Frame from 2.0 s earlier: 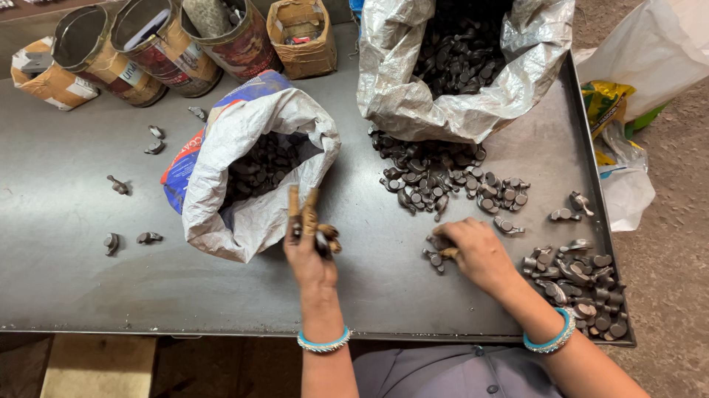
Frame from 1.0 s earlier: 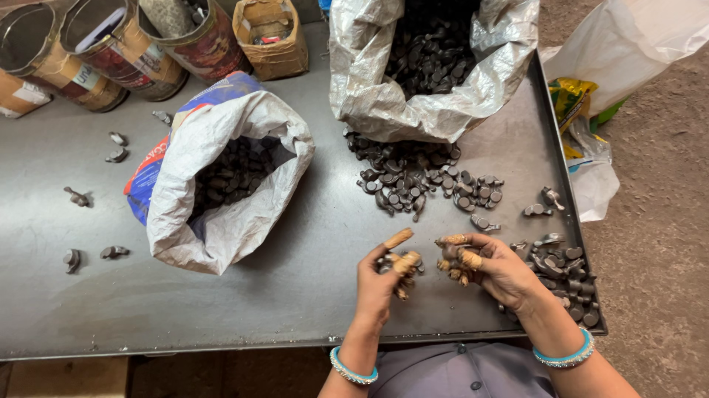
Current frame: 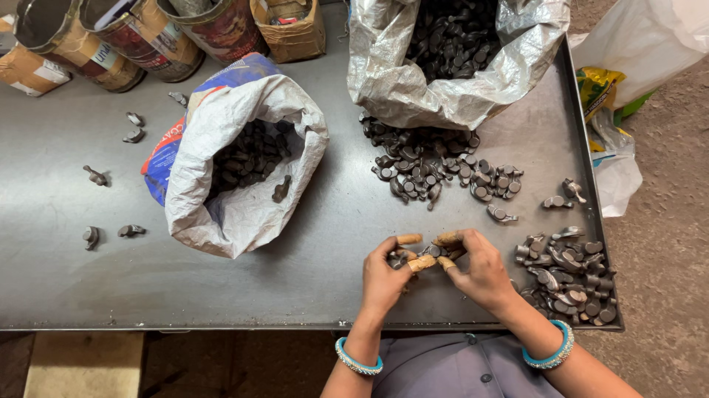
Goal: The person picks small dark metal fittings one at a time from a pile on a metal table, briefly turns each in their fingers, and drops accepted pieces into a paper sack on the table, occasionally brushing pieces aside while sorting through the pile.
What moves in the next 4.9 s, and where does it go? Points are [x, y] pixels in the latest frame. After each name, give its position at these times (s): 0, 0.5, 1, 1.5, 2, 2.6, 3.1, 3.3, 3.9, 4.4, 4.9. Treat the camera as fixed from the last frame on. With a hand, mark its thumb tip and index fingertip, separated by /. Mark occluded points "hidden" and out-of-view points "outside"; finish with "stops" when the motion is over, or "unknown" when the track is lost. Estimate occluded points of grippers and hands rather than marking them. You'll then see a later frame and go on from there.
small dark metal fitting: [432, 252] [442, 255] [444, 254] [300, 228] hidden hidden hidden hidden hidden hidden hidden
small dark metal fitting: hidden hidden hidden hidden [440, 217] [451, 225] [471, 250] [470, 250] [436, 266] [385, 271] [403, 278]
small dark metal fitting: hidden hidden hidden hidden hidden hidden [440, 240] [440, 240] [437, 241] [434, 241] [463, 247]
left hand: [426, 261]/[416, 242] [423, 250]/[422, 253] [426, 251]/[425, 249] [275, 210]/[289, 198] [401, 170]/[385, 145] [409, 202]/[399, 187] [410, 231]/[405, 214] [405, 235]/[401, 218] [417, 248]/[434, 250] [391, 238]/[396, 228] [415, 246]/[419, 236]
right hand: [445, 261]/[449, 238] [459, 247]/[456, 235] [461, 255]/[462, 238] [451, 237]/[448, 219] [447, 228]/[442, 215] [447, 233]/[450, 216] [489, 254]/[481, 223] [488, 254]/[478, 223] [451, 262]/[445, 249] [446, 251]/[440, 225] [469, 253]/[463, 233]

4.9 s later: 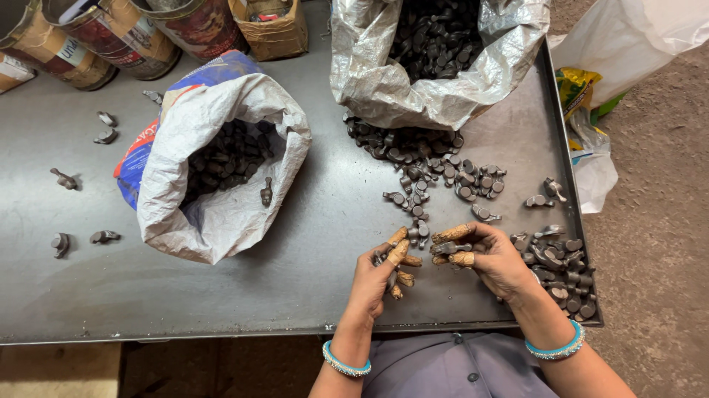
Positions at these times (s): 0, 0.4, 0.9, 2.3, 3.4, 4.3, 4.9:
small dark metal fitting: [449, 249] [455, 247] [389, 263] [395, 266] hidden hidden hidden
small dark metal fitting: [421, 230] [421, 230] [419, 232] [450, 247] [455, 244] [433, 262] hidden
left hand: [401, 248]/[405, 238] [399, 251]/[406, 247] [377, 241]/[398, 237] [385, 242]/[400, 237] [418, 223]/[426, 222] [423, 256]/[412, 255] [387, 156]/[342, 125]
right hand: [455, 254]/[449, 234] [462, 252]/[458, 239] [432, 241]/[418, 219] [465, 251]/[449, 239] [470, 248]/[456, 235] [437, 273]/[431, 241] [426, 247]/[414, 225]

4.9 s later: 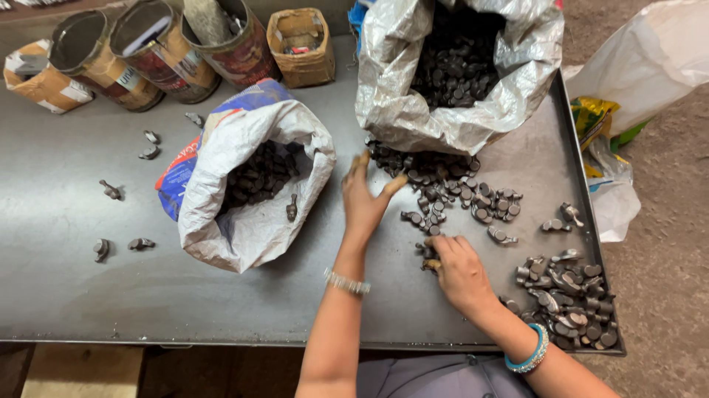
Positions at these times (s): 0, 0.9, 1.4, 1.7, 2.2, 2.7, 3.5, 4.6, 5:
small dark metal fitting: [427, 250] [454, 266] [458, 272] [455, 271] [419, 286] hidden hidden hidden hidden
bunch of dark metal fittings: [394, 164] [425, 226] [411, 222] stops
small dark metal fitting: hidden hidden hidden hidden hidden [457, 270] [488, 263] [460, 268] [434, 299]
left hand: [407, 176]/[366, 147] [430, 211]/[422, 182] [443, 269]/[439, 261] [441, 269]/[438, 259] [429, 268]/[432, 271] [407, 272]/[394, 257] [440, 270]/[434, 257] [428, 268]/[435, 267] [437, 268]/[449, 275]
right hand: [443, 264]/[431, 243] [461, 275]/[464, 251] [470, 274]/[466, 255] [475, 266]/[463, 261] [454, 257]/[444, 232] [459, 286]/[459, 259] [497, 260]/[481, 252] [475, 269]/[473, 252] [472, 267]/[460, 258]

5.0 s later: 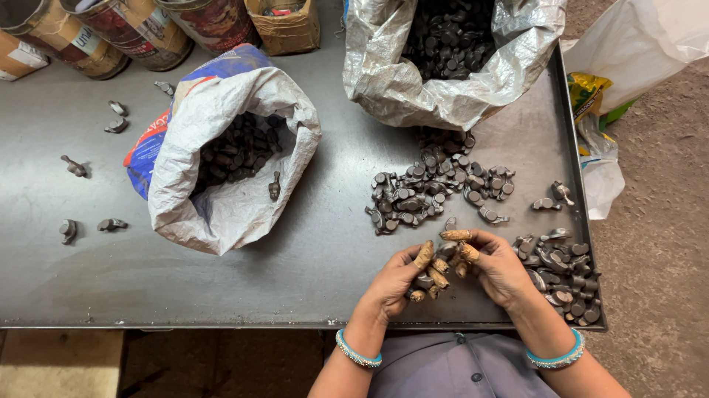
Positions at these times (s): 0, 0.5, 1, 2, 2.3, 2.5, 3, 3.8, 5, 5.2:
small dark metal fitting: [423, 281] [423, 279] [410, 274] [391, 267] hidden hidden hidden hidden hidden hidden
small dark metal fitting: [446, 250] [448, 248] [417, 261] [395, 255] hidden hidden hidden hidden hidden hidden
small dark metal fitting: [450, 224] [450, 224] [457, 236] [460, 245] [448, 253] [438, 257] [301, 229] hidden hidden hidden
small dark metal fitting: hidden hidden hidden hidden hidden hidden [405, 204] [441, 244] [383, 254] hidden
left hand: [427, 250]/[438, 256] [427, 247]/[437, 256] [408, 235]/[425, 250] [388, 233]/[402, 243] [428, 256]/[425, 256] [429, 251]/[423, 258] [280, 204]/[293, 191] [427, 256]/[424, 259] [414, 257]/[404, 247] [426, 259]/[419, 241]
right hand: [462, 248]/[451, 239] [471, 244]/[462, 243] [459, 250]/[451, 231] [463, 254]/[473, 229] [459, 261]/[461, 231] [444, 266]/[444, 229] [419, 213]/[404, 188] [452, 250]/[446, 232] [459, 256]/[456, 234] [459, 259]/[454, 232]

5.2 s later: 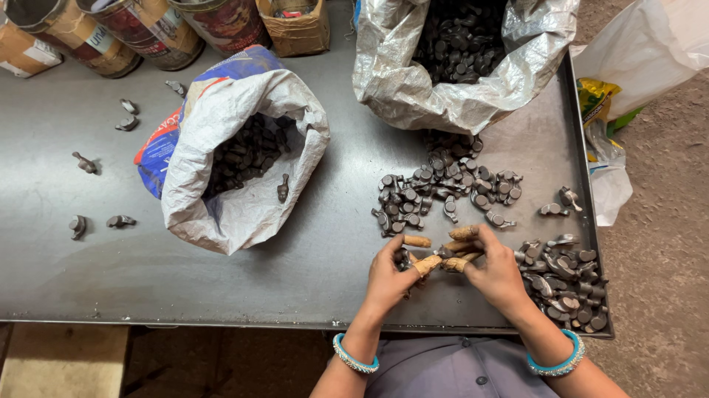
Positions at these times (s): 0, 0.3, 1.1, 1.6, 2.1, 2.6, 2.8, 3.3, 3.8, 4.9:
small dark metal fitting: [443, 253] [428, 262] [338, 242] hidden hidden hidden hidden hidden hidden hidden
small dark metal fitting: hidden hidden [446, 242] [446, 256] [446, 257] [299, 234] [305, 239] hidden hidden hidden
small dark metal fitting: [450, 209] [450, 209] [450, 209] [450, 209] [450, 209] [450, 209] [455, 205] [455, 240] [468, 246] [359, 257]
left hand: [433, 262]/[426, 244] [421, 261]/[418, 252] [353, 232]/[341, 211] [433, 261]/[429, 250] [427, 258]/[428, 252] [282, 214]/[273, 203] [287, 213]/[271, 194] [415, 246]/[415, 239] [415, 249]/[414, 242] [352, 234]/[356, 227]
right hand: [466, 262]/[461, 235] [438, 265]/[428, 232] [449, 252]/[446, 236] [457, 266]/[461, 242] [459, 267]/[467, 241] [454, 234]/[467, 212] [441, 218]/[463, 197] [465, 246]/[461, 220] [478, 255]/[472, 227] [428, 249]/[432, 231]

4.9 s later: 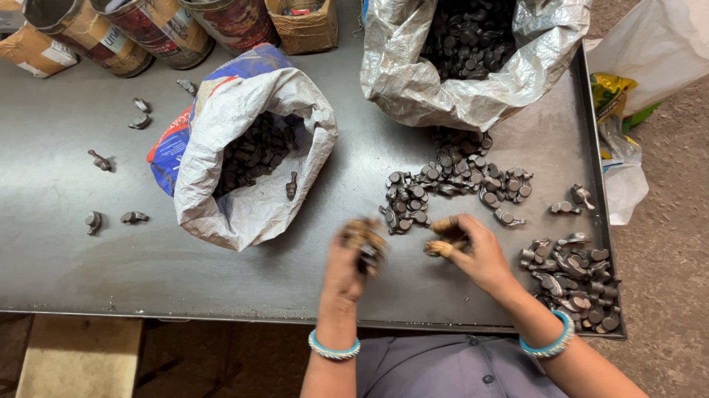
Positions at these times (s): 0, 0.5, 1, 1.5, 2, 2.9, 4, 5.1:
small dark metal fitting: hidden [435, 225] [447, 238] [381, 248] hidden hidden hidden hidden
small dark metal fitting: hidden hidden hidden [418, 199] [444, 226] [465, 243] [350, 251] hidden
left hand: [360, 231]/[363, 224] [395, 237]/[398, 231] [410, 239]/[418, 238] [393, 231]/[382, 209] [415, 247]/[405, 226] [428, 257]/[427, 232] [335, 220]/[343, 200] [436, 278]/[437, 278]
right hand: [435, 247]/[440, 228] [436, 230]/[443, 213] [461, 244]/[450, 232] [423, 211]/[415, 176] [452, 229]/[449, 211] [479, 246]/[482, 226] [431, 224]/[441, 202] [453, 272]/[451, 237]

